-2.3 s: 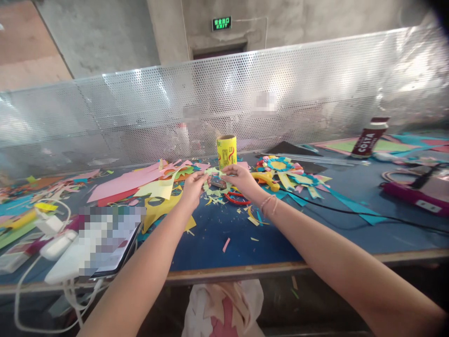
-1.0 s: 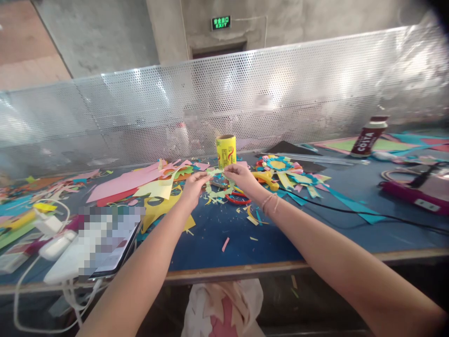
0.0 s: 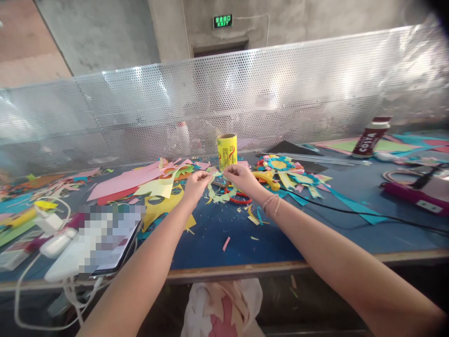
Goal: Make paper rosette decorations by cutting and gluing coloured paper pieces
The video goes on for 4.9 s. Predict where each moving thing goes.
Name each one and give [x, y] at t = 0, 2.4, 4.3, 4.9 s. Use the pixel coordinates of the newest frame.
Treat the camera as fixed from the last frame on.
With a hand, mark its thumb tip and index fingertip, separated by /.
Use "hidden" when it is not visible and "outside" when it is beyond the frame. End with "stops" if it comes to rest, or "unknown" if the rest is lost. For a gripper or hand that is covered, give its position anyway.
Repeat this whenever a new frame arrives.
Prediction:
yellow hot glue gun: [265, 175] [243, 170] [266, 177] [266, 177]
light green paper rosette ring: [221, 186] [215, 199] [215, 199] [213, 195]
left hand: [213, 176]/[212, 179] [209, 192]/[207, 190] [208, 186]/[206, 185] [209, 184]/[205, 183]
right hand: [223, 174]/[225, 175] [249, 178]/[250, 173] [232, 179]/[241, 185] [220, 193]/[221, 191]

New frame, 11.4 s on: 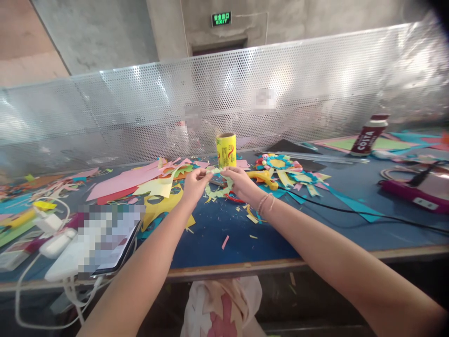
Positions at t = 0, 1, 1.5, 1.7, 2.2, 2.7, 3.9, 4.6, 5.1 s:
light green paper rosette ring: [218, 183] [220, 179] [220, 180] [221, 179] [220, 180] [220, 181] [223, 184] [221, 190] [217, 193]
left hand: [213, 172]/[211, 175] [215, 176]/[210, 177] [215, 176]/[210, 177] [215, 174]/[211, 176] [213, 174]/[210, 177] [213, 174]/[211, 177] [217, 176]/[215, 178] [214, 182]/[214, 184] [204, 176]/[205, 178]
right hand: [220, 173]/[224, 174] [224, 168]/[226, 172] [223, 170]/[226, 171] [223, 170]/[225, 171] [223, 170]/[228, 171] [222, 171]/[224, 168] [223, 173]/[227, 173] [229, 173]/[227, 167] [230, 165]/[231, 166]

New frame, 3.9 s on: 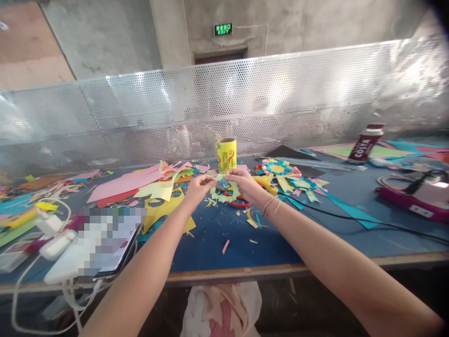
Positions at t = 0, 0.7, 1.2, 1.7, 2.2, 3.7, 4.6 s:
light green paper rosette ring: [224, 188] [222, 195] [218, 197] stops
left hand: [218, 180]/[216, 182] [215, 186]/[215, 188] [205, 180]/[206, 182] [216, 180]/[212, 178] [216, 183]/[212, 181] [216, 182]/[212, 183] [219, 184]/[215, 186]
right hand: [224, 177]/[227, 178] [230, 178]/[228, 172] [231, 170]/[232, 171] [218, 183]/[215, 181] [219, 183]/[218, 185] [223, 179]/[223, 182] [223, 185]/[219, 189]

